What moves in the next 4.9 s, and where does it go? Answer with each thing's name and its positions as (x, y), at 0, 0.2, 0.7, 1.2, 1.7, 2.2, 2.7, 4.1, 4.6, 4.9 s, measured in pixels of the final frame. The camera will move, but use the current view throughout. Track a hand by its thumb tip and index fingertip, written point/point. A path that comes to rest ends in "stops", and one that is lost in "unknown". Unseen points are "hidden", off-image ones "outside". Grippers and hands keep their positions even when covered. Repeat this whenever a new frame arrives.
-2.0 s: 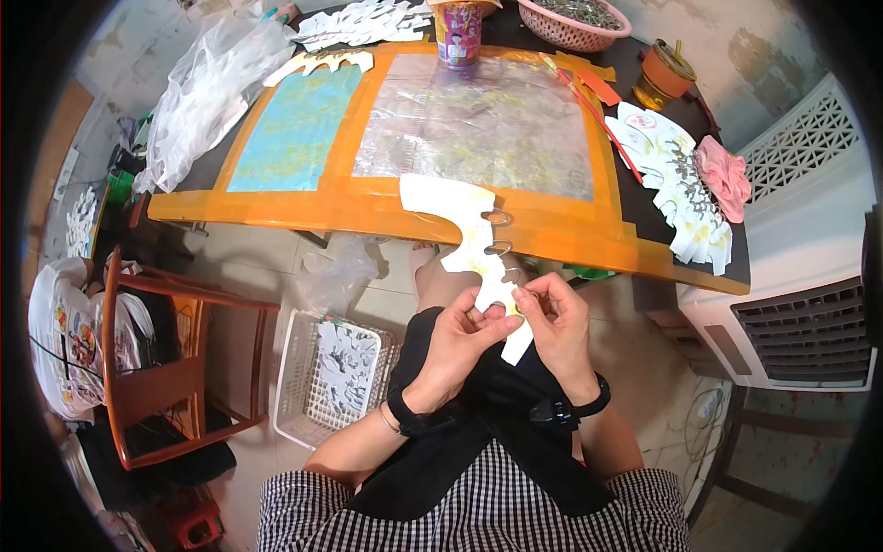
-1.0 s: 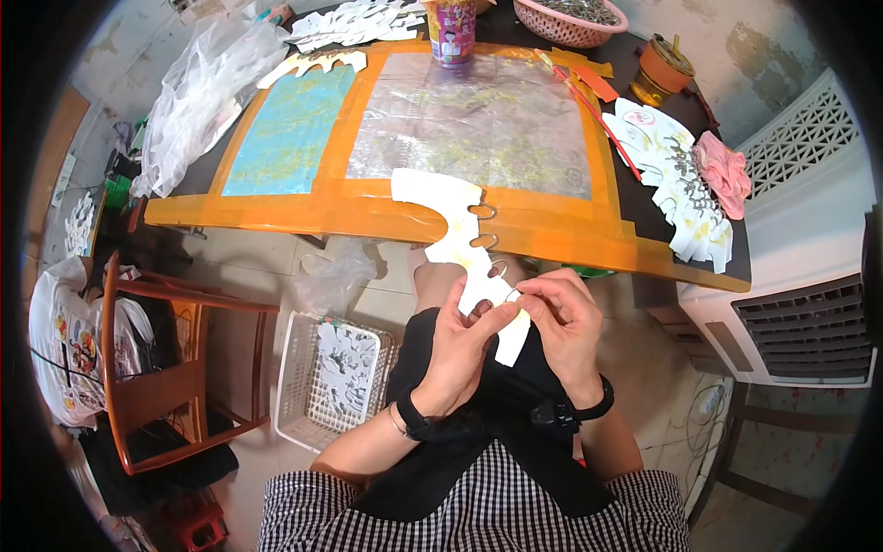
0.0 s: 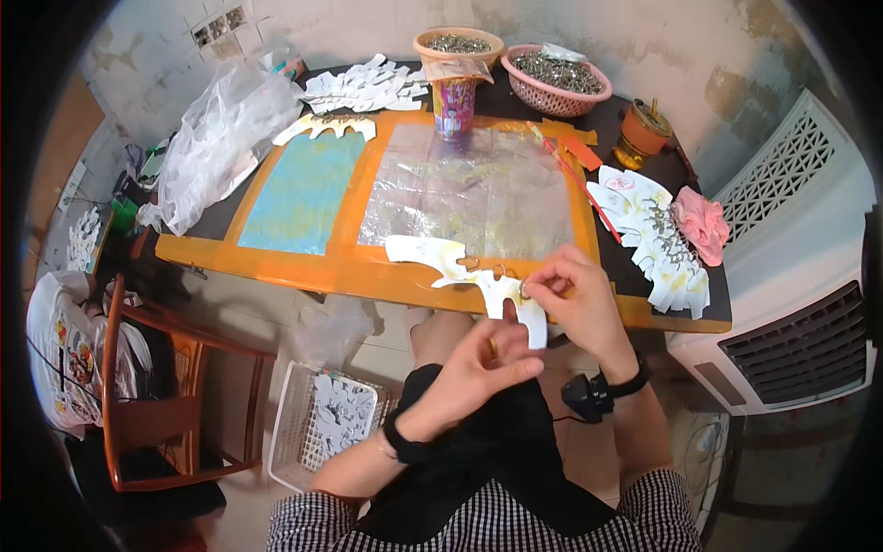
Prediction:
white notched fabric piece with metal loops: (473, 276) (468, 268) (458, 267) (454, 271) (456, 269) (454, 270) (456, 272) (459, 277) stops
left hand: (524, 357)/(518, 318) (511, 305)/(516, 267) (519, 297)/(523, 253) (519, 298)/(517, 287) (520, 300)/(520, 291) (517, 300)/(516, 291) (515, 300)/(516, 292) (507, 332)/(519, 313) (504, 339)/(520, 320) (501, 332)/(520, 310)
right hand: (529, 293)/(534, 287) (523, 277)/(528, 273) (531, 284)/(536, 279) (539, 295)/(538, 283) (540, 293)/(531, 284) (541, 291)/(541, 287) (547, 289)/(542, 287) (563, 299)/(543, 293) (555, 297)/(538, 281) (555, 308)/(538, 288)

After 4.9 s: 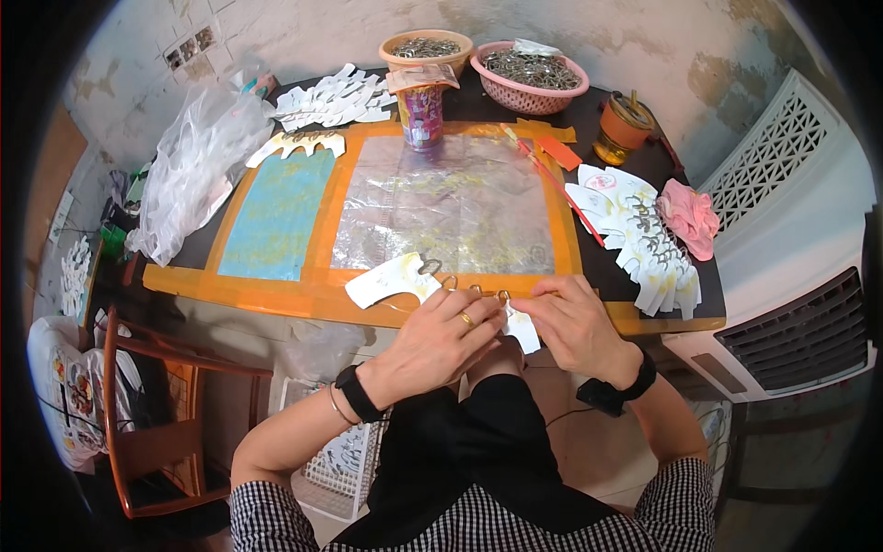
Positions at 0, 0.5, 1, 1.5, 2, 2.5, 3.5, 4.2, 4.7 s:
white notched fabric piece with metal loops: (440, 295) (446, 299) (464, 319) (440, 296) stops
left hand: (485, 346)/(502, 323) (485, 306)/(500, 295) (490, 300)/(496, 291) (474, 321)/(488, 312) (487, 310)/(476, 297) (486, 304)/(472, 301) (482, 318)/(472, 309) (477, 326)/(484, 310) (492, 330)/(497, 311)
right hand: (539, 319)/(519, 300) (528, 329)/(511, 307) (527, 329)/(511, 309) (521, 341)/(508, 309) (517, 345)/(505, 309) (514, 346)/(508, 306) (514, 346)/(507, 310) (520, 341)/(509, 310) (522, 325)/(517, 308)

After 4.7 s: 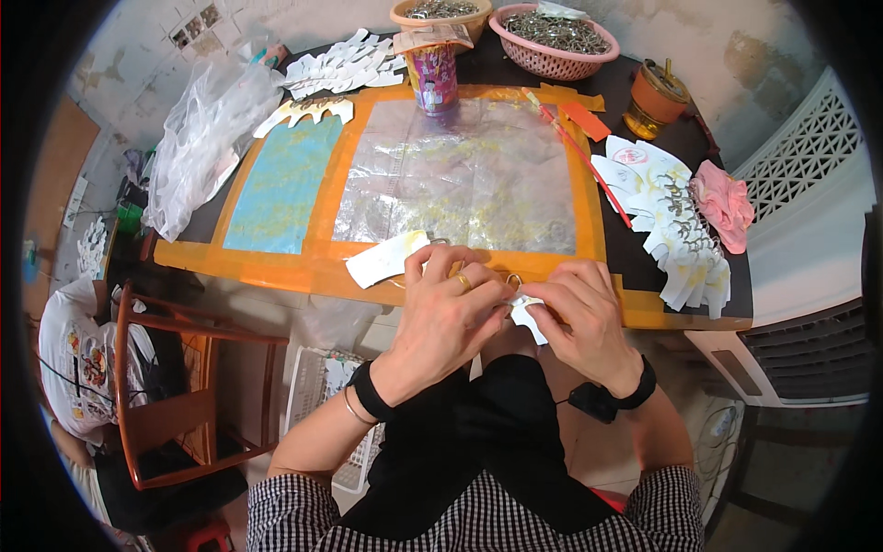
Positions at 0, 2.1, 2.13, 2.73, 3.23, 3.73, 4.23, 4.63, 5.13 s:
white notched fabric piece with metal loops: (441, 276) (452, 280) (451, 280) (447, 286) (451, 296) (451, 290) (454, 280) (456, 286) (456, 323)
left hand: (502, 313)/(508, 292) (488, 308)/(500, 301) (487, 309)/(500, 303) (497, 327)/(500, 321) (497, 329)/(498, 328) (494, 329)/(498, 329) (497, 333)/(508, 312) (491, 360)/(496, 321) (488, 362)/(487, 339)
right hand: (535, 308)/(530, 290) (540, 316)/(533, 305) (540, 316)/(533, 306) (544, 325)/(537, 313) (545, 338)/(531, 315) (536, 337)/(533, 319) (539, 298)/(543, 274) (518, 314)/(527, 301) (503, 371)/(515, 364)

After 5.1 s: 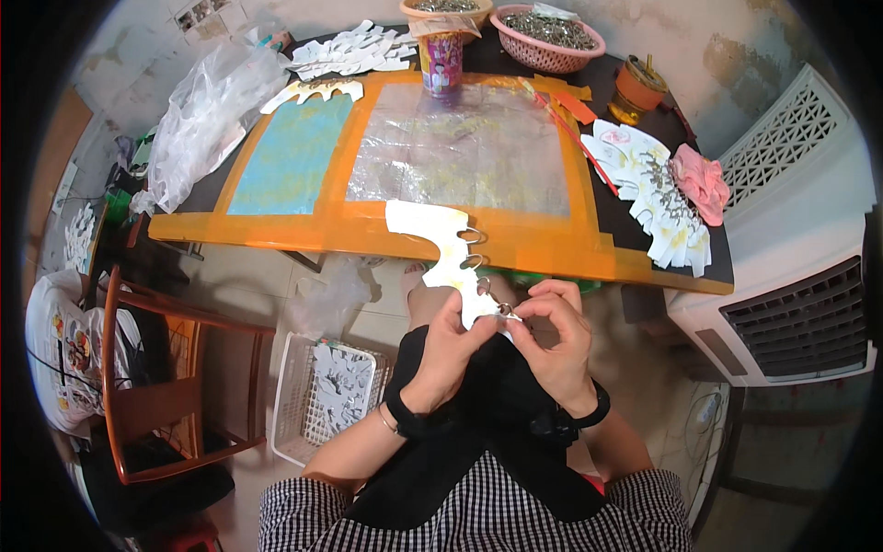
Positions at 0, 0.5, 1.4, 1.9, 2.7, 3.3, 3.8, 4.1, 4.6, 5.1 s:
white notched fabric piece with metal loops: (462, 279) (460, 297) (462, 312) (461, 314) (468, 320) (470, 324) (407, 341) (352, 169) (400, 167) (426, 214)
left hand: (493, 316)/(489, 297) (485, 324)/(496, 328) (500, 349)/(497, 335) (501, 359)/(492, 349) (501, 367)/(490, 353) (500, 371)/(495, 356) (445, 410)/(427, 375) (394, 226)/(387, 205) (432, 203)/(423, 198) (465, 254)/(455, 218)
right hand: (508, 323)/(520, 314) (508, 339)/(507, 339) (502, 346)/(508, 356) (533, 352)/(510, 348) (487, 343)/(501, 351) (530, 309)/(493, 318) (440, 281)/(436, 278) (447, 241)/(442, 238) (451, 233)/(446, 230) (449, 339)/(439, 331)

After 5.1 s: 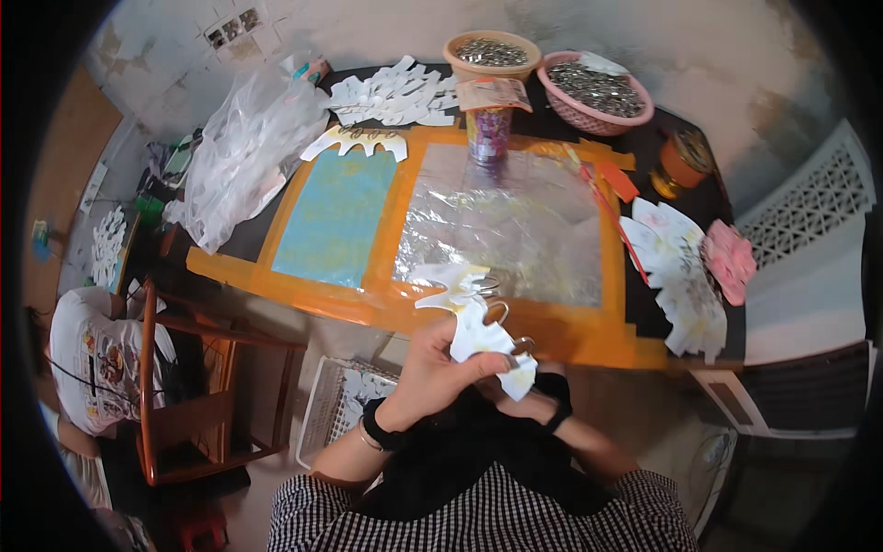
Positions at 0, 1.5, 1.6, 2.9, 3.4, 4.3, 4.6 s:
white notched fabric piece with metal loops: (472, 322) (461, 361) (460, 360) (477, 323) (481, 320) (500, 316) (504, 317)
left hand: (504, 366)/(498, 324) (490, 376)/(501, 370) (487, 373)/(499, 368) (509, 338)/(508, 295) (493, 361)/(515, 306) (506, 327)/(517, 330) (499, 301)/(514, 312)
right hand: (478, 392)/(470, 383) (527, 392)/(535, 390) (527, 392)/(534, 390) (523, 331)/(526, 331) (535, 330)/(542, 329) (539, 324)/(542, 318) (538, 323)/(539, 316)

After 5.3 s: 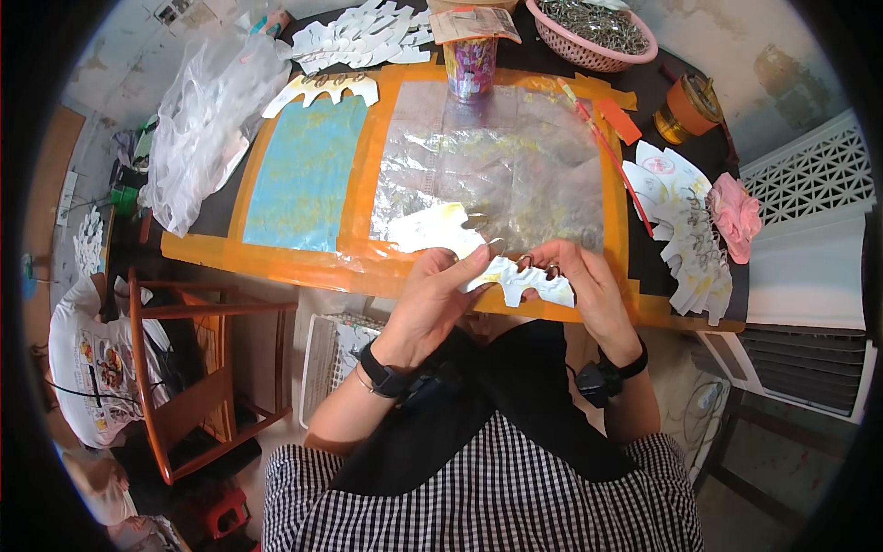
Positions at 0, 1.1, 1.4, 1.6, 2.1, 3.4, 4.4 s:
white notched fabric piece with metal loops: (486, 266) (539, 273) (683, 226) (707, 231) (597, 228) stops
white looped fabric piece with red stamp: (687, 211) (687, 211) (687, 211) (687, 211) (681, 217) (557, 226) (572, 303)
left hand: (479, 250)/(492, 247) (518, 297)/(515, 262) (523, 304)/(528, 276) (518, 297)/(524, 277) (510, 291)/(516, 273) (573, 237)/(580, 251) (545, 311)/(552, 260)
right hand: (557, 246)/(529, 263) (555, 283)/(545, 266) (677, 251)/(676, 235) (709, 236)/(709, 221) (670, 236)/(690, 227) (587, 271)/(588, 271) (565, 273)/(576, 280)

